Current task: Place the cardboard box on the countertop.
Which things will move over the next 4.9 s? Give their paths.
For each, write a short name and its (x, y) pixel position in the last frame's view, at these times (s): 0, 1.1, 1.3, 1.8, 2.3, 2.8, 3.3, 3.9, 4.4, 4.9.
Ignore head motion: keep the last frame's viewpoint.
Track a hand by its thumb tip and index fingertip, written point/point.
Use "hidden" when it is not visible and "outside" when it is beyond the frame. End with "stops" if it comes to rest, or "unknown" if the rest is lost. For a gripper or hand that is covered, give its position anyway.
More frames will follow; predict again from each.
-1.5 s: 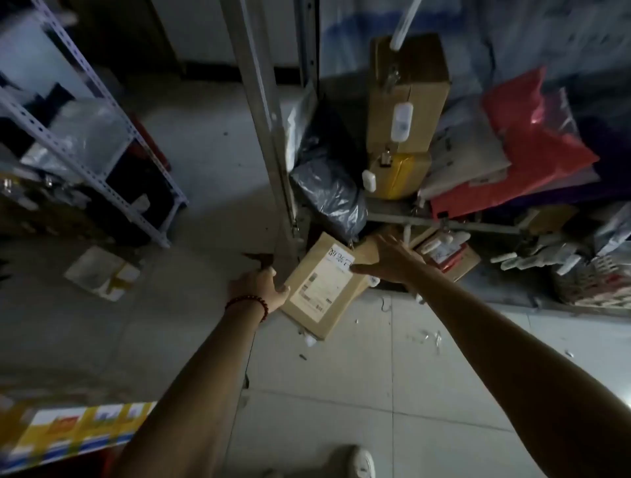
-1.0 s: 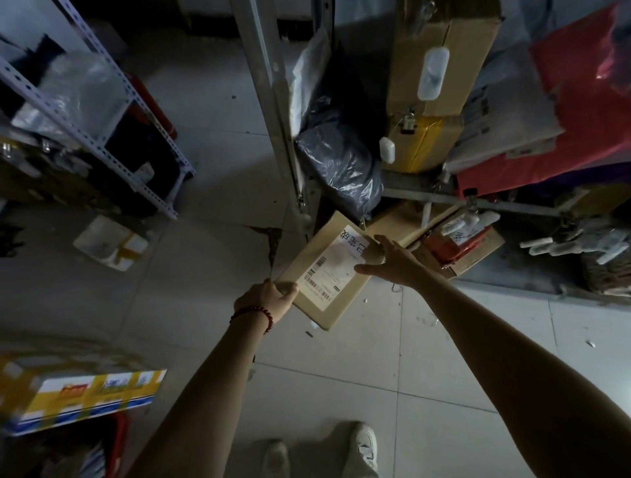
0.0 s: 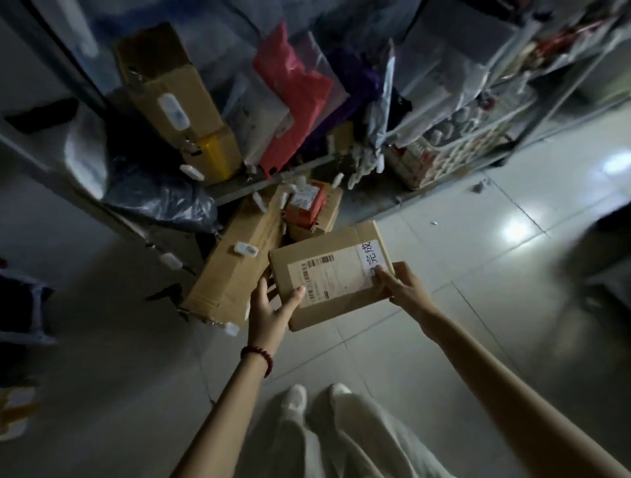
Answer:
brown cardboard box with white label: (331, 275) (604, 242) (614, 202) outside outside outside outside outside outside outside
left hand: (302, 287)/(275, 268) (578, 236)/(570, 173) (592, 196)/(575, 139) outside outside outside outside outside outside outside
right hand: (375, 266)/(379, 273) outside outside outside outside outside outside outside outside outside

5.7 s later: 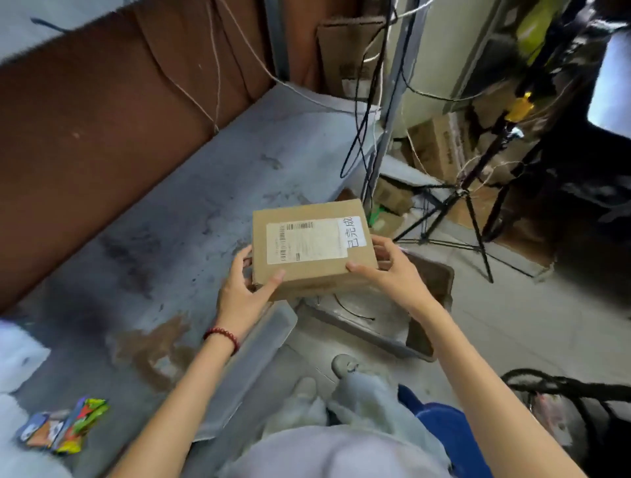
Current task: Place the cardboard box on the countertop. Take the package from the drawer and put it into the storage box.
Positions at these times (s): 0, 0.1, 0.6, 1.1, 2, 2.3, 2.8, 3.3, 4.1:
brown cardboard box with white label: (314, 248) (291, 245) (205, 257) (203, 270) (208, 268) stops
left hand: (282, 273)/(255, 245) (266, 273)/(233, 253) (204, 298)/(159, 285) (189, 300)/(174, 296) (241, 373)/(222, 363) (256, 400)/(239, 391) (266, 408)/(253, 402) (273, 380)/(259, 375) (271, 395)/(254, 390)
right hand: (349, 262)/(364, 232) (330, 252)/(336, 221) (240, 247)/(236, 216) (229, 258)/(229, 235) (285, 309)/(273, 288) (290, 343)/(279, 324) (281, 373)/(273, 358) (285, 365)/(278, 351) (291, 373)/(281, 356)

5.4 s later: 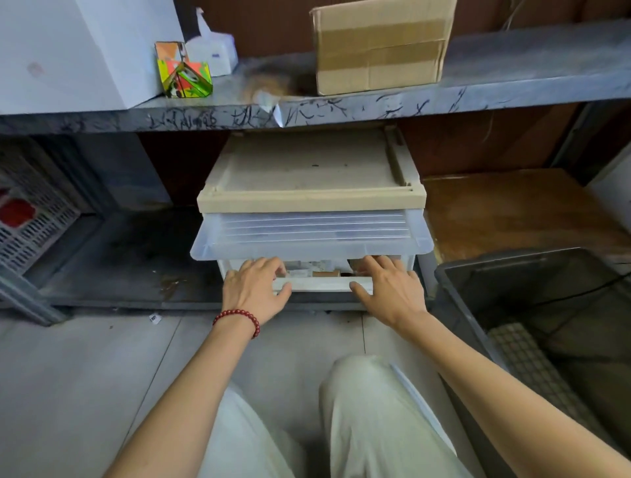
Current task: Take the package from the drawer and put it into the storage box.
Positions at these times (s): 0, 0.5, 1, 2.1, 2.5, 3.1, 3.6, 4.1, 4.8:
small white plastic mailer: hidden (309, 250) (309, 250) (290, 254) (294, 270) (302, 278) (313, 280) (308, 292) (340, 282)
left hand: (290, 279)/(284, 272) (287, 231)/(282, 228) (297, 262)/(292, 250) (268, 261)/(259, 232) (262, 271)/(265, 269) (260, 273)/(255, 271) (271, 281)/(254, 251) (264, 321)/(265, 295) (294, 259)/(280, 255)
right hand: (351, 279)/(358, 265) (345, 233)/(355, 220) (350, 263)/(359, 252) (311, 253)/(316, 242) (322, 268)/(321, 267) (337, 271)/(341, 264) (355, 263)/(359, 258) (343, 271)/(360, 261) (386, 250)/(392, 253)

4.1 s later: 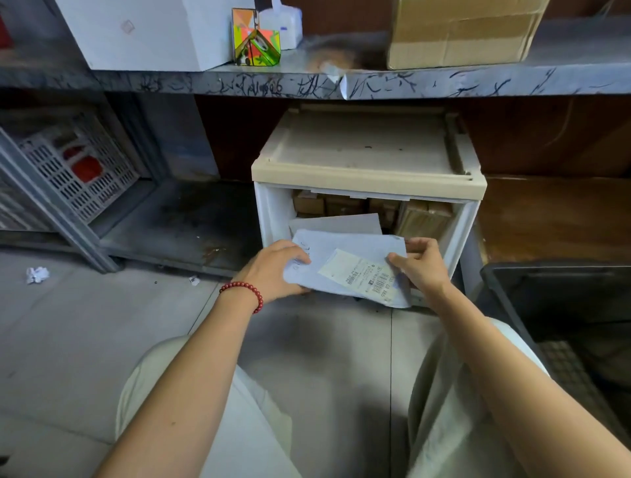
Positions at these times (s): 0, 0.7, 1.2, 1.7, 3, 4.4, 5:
small white plastic mailer: (349, 267) (385, 260) (605, 289) (598, 366) (499, 358) (555, 387) (555, 387)
left hand: (305, 288)/(309, 263) (342, 230)/(328, 225) (566, 230)/(564, 211) (563, 295)/(566, 278) (496, 250)/(509, 252) (558, 280)/(562, 269) (617, 260)/(610, 245)
right hand: (387, 252)/(405, 245) (437, 234)/(443, 238) outside outside (501, 407)/(532, 397) outside outside

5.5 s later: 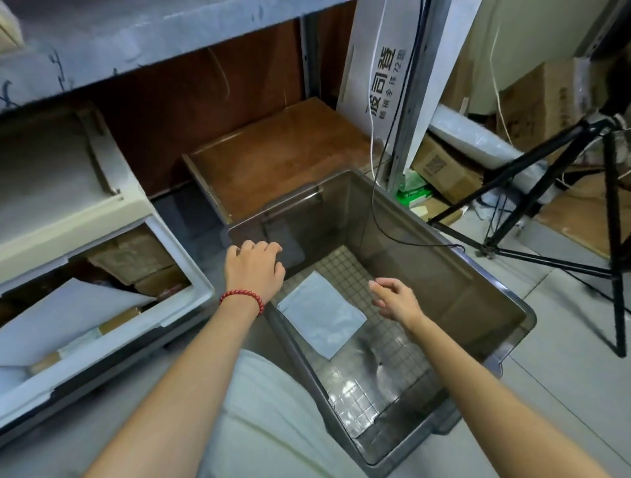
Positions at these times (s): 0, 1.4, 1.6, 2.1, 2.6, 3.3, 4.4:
small white plastic mailer: (321, 314) (304, 297) (309, 311) stops
larger white bubble mailer: (67, 317) (67, 317) (67, 317) (67, 317) (67, 317) (74, 315) (67, 336)
left hand: (279, 257)/(277, 242) (280, 263)/(275, 245) (272, 265)/(265, 250) (120, 317)/(107, 297) outside (8, 366)/outside outside
right hand: (368, 283)/(374, 283) (307, 315)/(331, 298) (312, 300)/(328, 281) (202, 284)/(218, 261) (82, 360)/(98, 322) (78, 324)/(90, 283) (64, 322)/(63, 322)

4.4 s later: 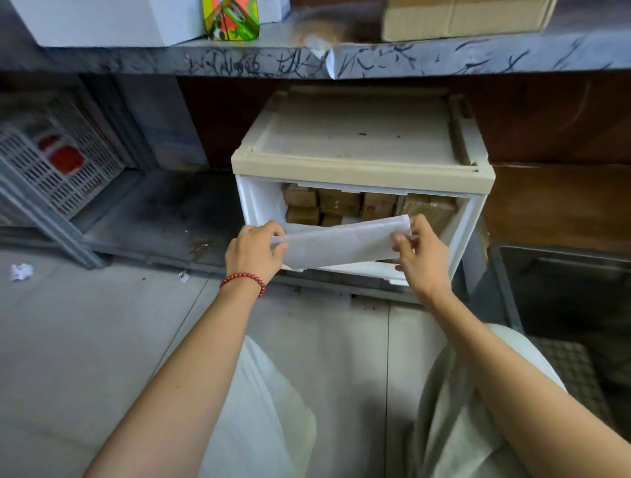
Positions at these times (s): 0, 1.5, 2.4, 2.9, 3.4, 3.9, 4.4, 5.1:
larger white bubble mailer: (343, 242) (339, 277) (425, 236) outside (562, 319) (560, 381) (520, 369) (523, 367)
left hand: (284, 241)/(281, 238) (300, 302)/(291, 281) (387, 209)/(346, 207) outside/(602, 249) (576, 282)/(523, 249) (546, 316)/(533, 275) (540, 310)/(531, 276) (545, 313)/(547, 290)
right hand: (395, 233)/(398, 232) (386, 257)/(389, 266) (499, 225)/(537, 209) outside outside (618, 407)/outside (556, 388)/(564, 381) (570, 375)/(581, 379)

